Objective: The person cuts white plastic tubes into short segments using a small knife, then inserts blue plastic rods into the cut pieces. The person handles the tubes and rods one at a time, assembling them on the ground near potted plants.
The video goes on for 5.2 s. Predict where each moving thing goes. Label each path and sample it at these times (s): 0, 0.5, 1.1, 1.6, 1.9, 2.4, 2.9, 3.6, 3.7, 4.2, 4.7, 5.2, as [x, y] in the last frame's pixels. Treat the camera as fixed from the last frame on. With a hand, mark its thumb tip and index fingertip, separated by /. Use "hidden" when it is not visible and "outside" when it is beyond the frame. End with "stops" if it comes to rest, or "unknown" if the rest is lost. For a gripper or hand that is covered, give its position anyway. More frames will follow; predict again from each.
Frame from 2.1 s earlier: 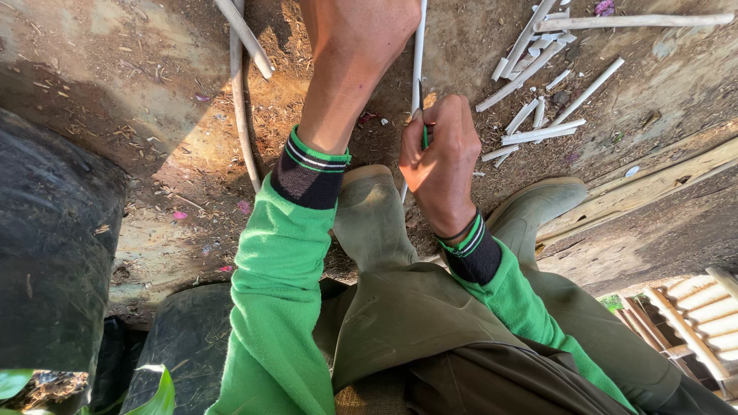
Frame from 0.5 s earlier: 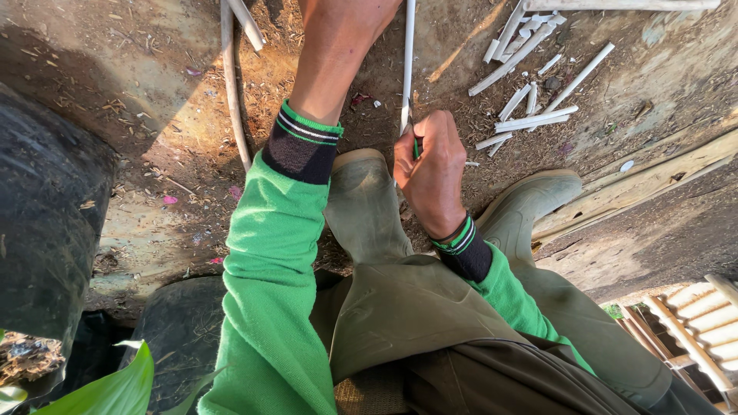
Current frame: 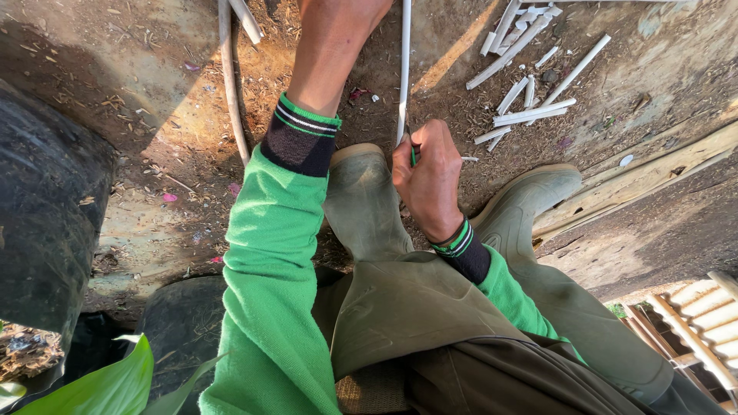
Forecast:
long white tube with blue core: hidden hidden [407, 24] outside [530, 101] [569, 195] [466, 36] [514, 73] [453, 50] [353, 19] outside [372, 8]
small green-handled knife: [413, 150] [410, 149] [432, 130] [453, 112] [467, 100] [467, 100] [467, 100] [467, 100] [467, 100] [467, 100] [467, 100] [453, 83]
right hand: [405, 141]/[420, 144] [406, 141]/[418, 143] [441, 113]/[450, 91] [523, 163]/[506, 145] [508, 148]/[492, 134] [502, 129]/[498, 116] [478, 121]/[459, 113] [539, 186]/[524, 193] [491, 161]/[478, 164] [406, 107]/[397, 101] [487, 45]/[494, 34] [445, 76]/[462, 69]

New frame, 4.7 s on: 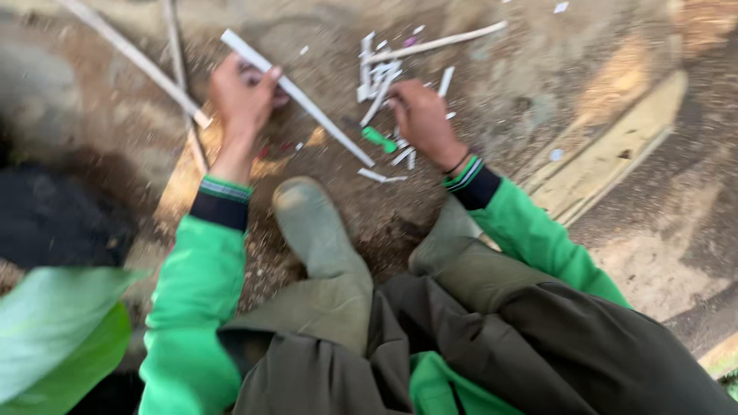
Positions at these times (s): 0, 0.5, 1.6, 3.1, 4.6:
long white tube with blue core: [297, 96] [304, 103] [331, 120] [340, 119] [338, 120]
small green-handled knife: [375, 137] [366, 130] [365, 131] [360, 129] [367, 137]
left hand: [274, 70]/[264, 66] [279, 73]/[277, 82] [313, 114]/[315, 117] [324, 113]/[325, 119] [312, 118]/[321, 119]
right hand: [390, 102]/[390, 94] [367, 130]/[374, 121] [368, 135]/[369, 129] [359, 132]/[370, 134] [368, 139]/[378, 142]

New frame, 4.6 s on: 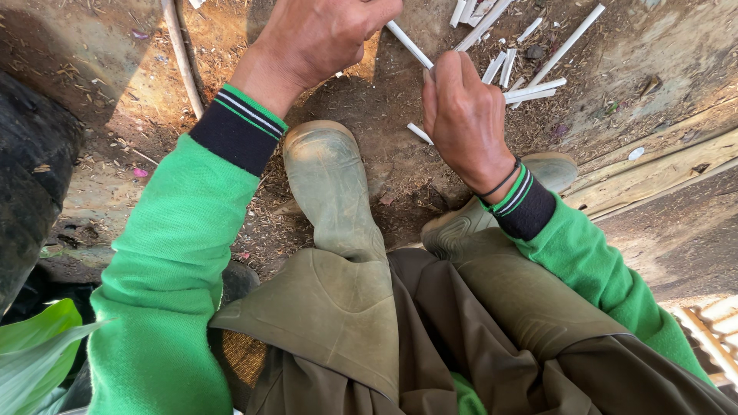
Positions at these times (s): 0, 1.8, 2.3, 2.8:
small green-handled knife: [432, 74] [445, 89] [448, 91] [452, 96]
right hand: [428, 72]/[442, 83] [444, 83]/[456, 100] [449, 84]/[459, 102] [452, 89]/[464, 107]

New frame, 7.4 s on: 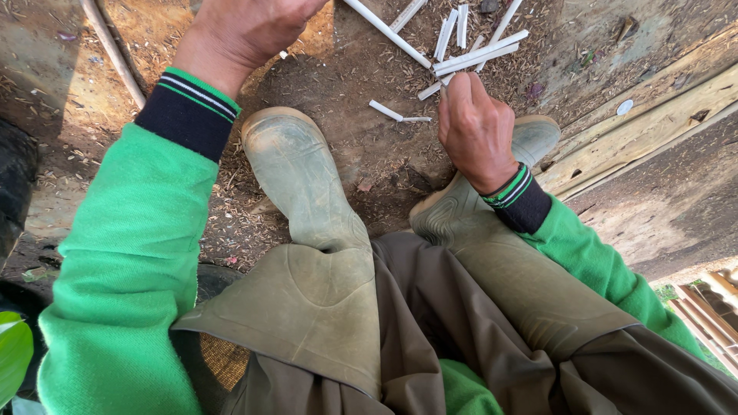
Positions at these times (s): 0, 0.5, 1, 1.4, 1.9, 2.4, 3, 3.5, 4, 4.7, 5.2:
long white tube with blue core: hidden hidden [351, 3] outside [522, 81] [605, 149] [603, 166] [617, 207] [622, 233] [607, 207] [554, 140]
small green-handled knife: [445, 85] [451, 84] [526, 67] stops
right hand: [443, 90]/[457, 102] [454, 95]/[464, 114] [432, 66]/[452, 45] [425, 65]/[432, 59] [489, 110]/[490, 71] [540, 121]/[562, 95] [590, 91]/[605, 91] [592, 173]/[577, 129] [610, 188]/[584, 154] [600, 225]/[549, 181] [550, 168]/[505, 150]

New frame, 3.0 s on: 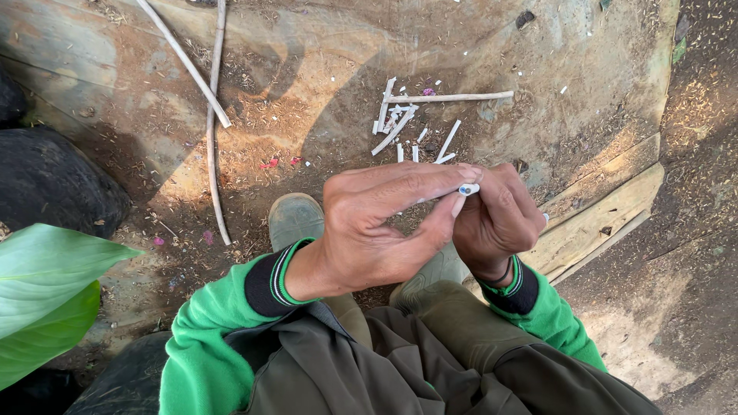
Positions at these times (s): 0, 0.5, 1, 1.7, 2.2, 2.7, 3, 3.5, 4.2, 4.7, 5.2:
long white tube with blue core: [468, 189] [476, 205] [480, 216] [473, 207] [449, 185] [444, 188] [452, 178] [444, 185] [464, 177] [472, 196] [389, 135]
left hand: [454, 197]/[465, 175] [464, 210]/[476, 187] [468, 219]/[480, 202] [466, 210]/[474, 202] [439, 151]/[452, 157] [429, 137]/[447, 162] [447, 162]/[453, 154] [447, 170]/[459, 155] [450, 175]/[461, 146] [460, 187]/[469, 172] [323, 26]/[338, 12]
right hand: [470, 170]/[472, 165] [468, 197]/[463, 183] [475, 200]/[466, 192] [472, 217]/[458, 214] [451, 200]/[433, 201] [443, 198]/[434, 209] [450, 187]/[437, 200] [451, 192]/[434, 214] [462, 192]/[440, 193] [450, 187]/[430, 198] [424, 196]/[407, 198]

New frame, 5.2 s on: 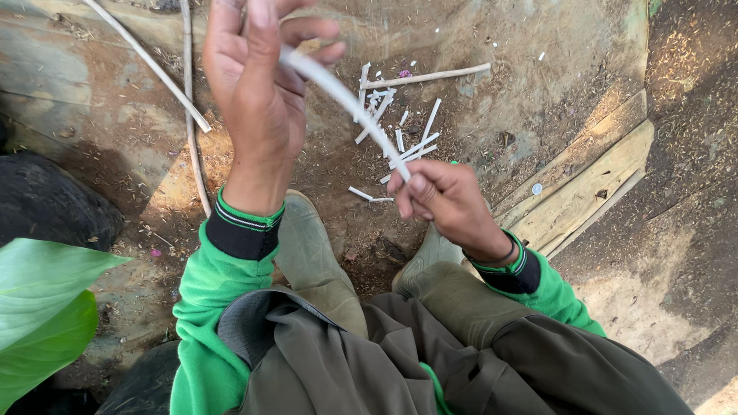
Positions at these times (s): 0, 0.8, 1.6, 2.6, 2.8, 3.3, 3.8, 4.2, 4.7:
long white tube with blue core: [367, 120] [361, 83] [420, 132] [458, 201] [433, 208] [453, 192] [443, 185] [423, 238] [402, 155]
left hand: [279, 13]/outside [355, 57]/[376, 79] [469, 220]/[477, 212] [458, 212]/[458, 200] [447, 205]/[461, 184] [443, 197]/[452, 179] [439, 193]/[438, 176] [423, 183]/[429, 178] [402, 138]/[401, 139]
right hand: [409, 176]/[392, 181] [417, 182]/[424, 163] [451, 187]/[463, 177] [444, 188]/[446, 175] [445, 199]/[445, 182] [436, 196]/[433, 176] [419, 189]/[426, 171] [421, 194]/[420, 195] [401, 165]/[405, 156]

